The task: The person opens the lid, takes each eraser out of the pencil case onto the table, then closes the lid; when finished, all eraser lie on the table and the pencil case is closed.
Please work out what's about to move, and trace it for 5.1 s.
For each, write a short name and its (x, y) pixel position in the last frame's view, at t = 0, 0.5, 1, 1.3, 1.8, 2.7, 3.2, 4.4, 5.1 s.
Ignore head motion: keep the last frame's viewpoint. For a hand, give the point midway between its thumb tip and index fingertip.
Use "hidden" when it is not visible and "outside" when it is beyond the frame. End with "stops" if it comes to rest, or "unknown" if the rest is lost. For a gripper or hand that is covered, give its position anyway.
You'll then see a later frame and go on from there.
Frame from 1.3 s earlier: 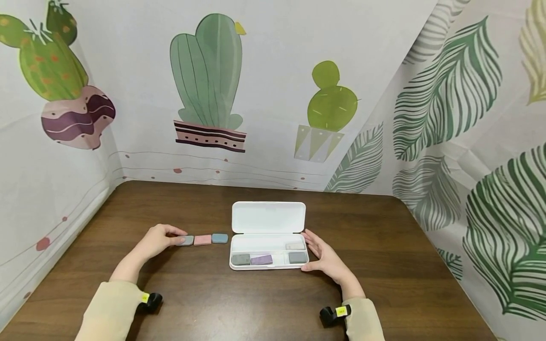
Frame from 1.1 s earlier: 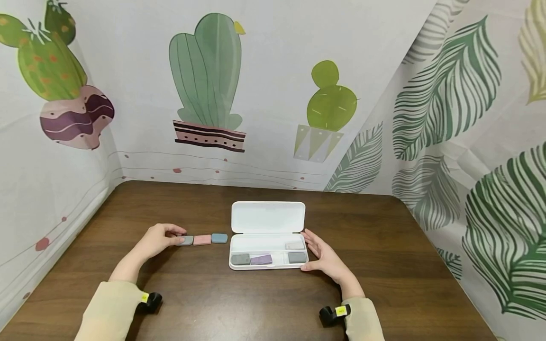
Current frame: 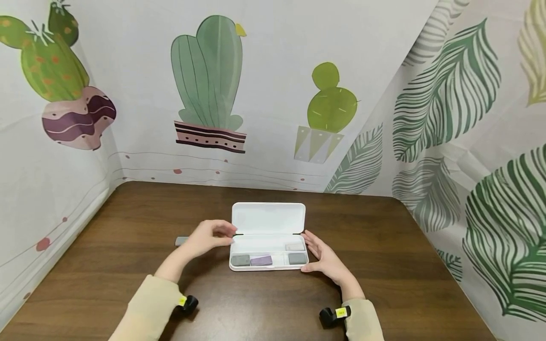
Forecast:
white eraser: (294, 246) (294, 246) (294, 246) (294, 246) (297, 247) (298, 247) (298, 246) (277, 246) (238, 242)
left hand: (235, 237) (276, 247) (292, 248) (295, 249) (296, 250) (297, 248) (297, 248) (277, 244) (236, 240)

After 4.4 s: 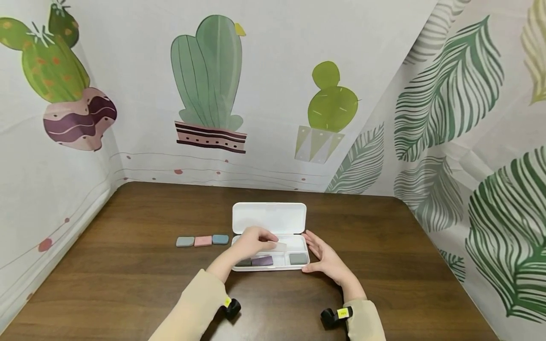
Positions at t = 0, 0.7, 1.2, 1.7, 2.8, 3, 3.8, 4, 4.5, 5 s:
white eraser: (278, 246) (239, 242) (204, 241) (176, 237) (165, 243) stops
left hand: (277, 244) (237, 240) (201, 238) (174, 234) (164, 240) (164, 240) (162, 238) (162, 238) (174, 230) (213, 241)

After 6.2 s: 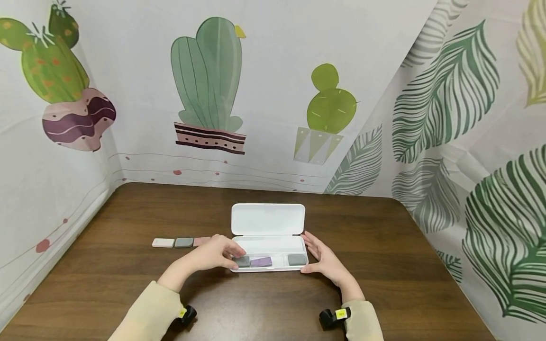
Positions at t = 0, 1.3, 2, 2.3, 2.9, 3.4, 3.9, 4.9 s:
gray-green eraser: (241, 261) (242, 262) (242, 263) (242, 264) (242, 265) (244, 265) (244, 264) (223, 249)
left hand: (242, 263) (242, 265) (242, 265) (242, 265) (242, 265) (244, 265) (244, 265) (225, 246)

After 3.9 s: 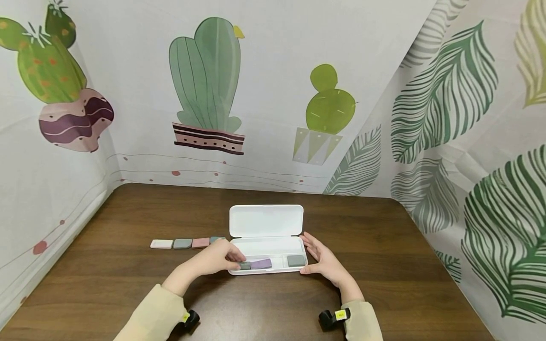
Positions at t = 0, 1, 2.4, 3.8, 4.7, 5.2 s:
gray-green eraser: (243, 265) (222, 250) (217, 254) hidden (216, 253) (216, 253)
left hand: (243, 266) (223, 247) (218, 250) (237, 255) (256, 266) (260, 267)

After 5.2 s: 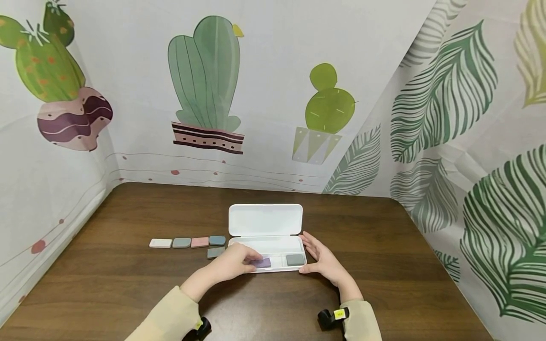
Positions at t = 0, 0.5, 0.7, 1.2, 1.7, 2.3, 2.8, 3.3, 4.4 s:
purple eraser: (260, 262) (261, 264) (262, 264) (262, 264) (262, 264) (263, 264) (262, 264) (262, 264) (237, 253)
left hand: (260, 267) (260, 266) (260, 266) (261, 266) (260, 266) (260, 265) (259, 264) (259, 264) (234, 250)

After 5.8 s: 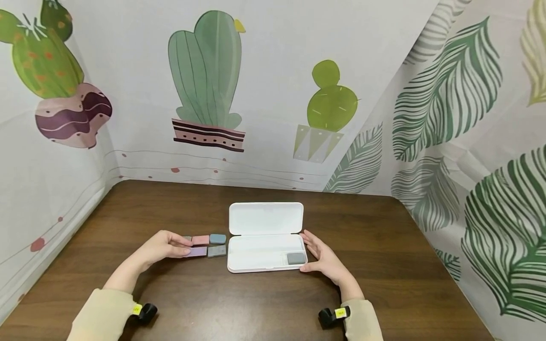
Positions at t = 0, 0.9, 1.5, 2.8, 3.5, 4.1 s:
left hand: (192, 250) (193, 248) (192, 246) (247, 239) (290, 259) (297, 265)

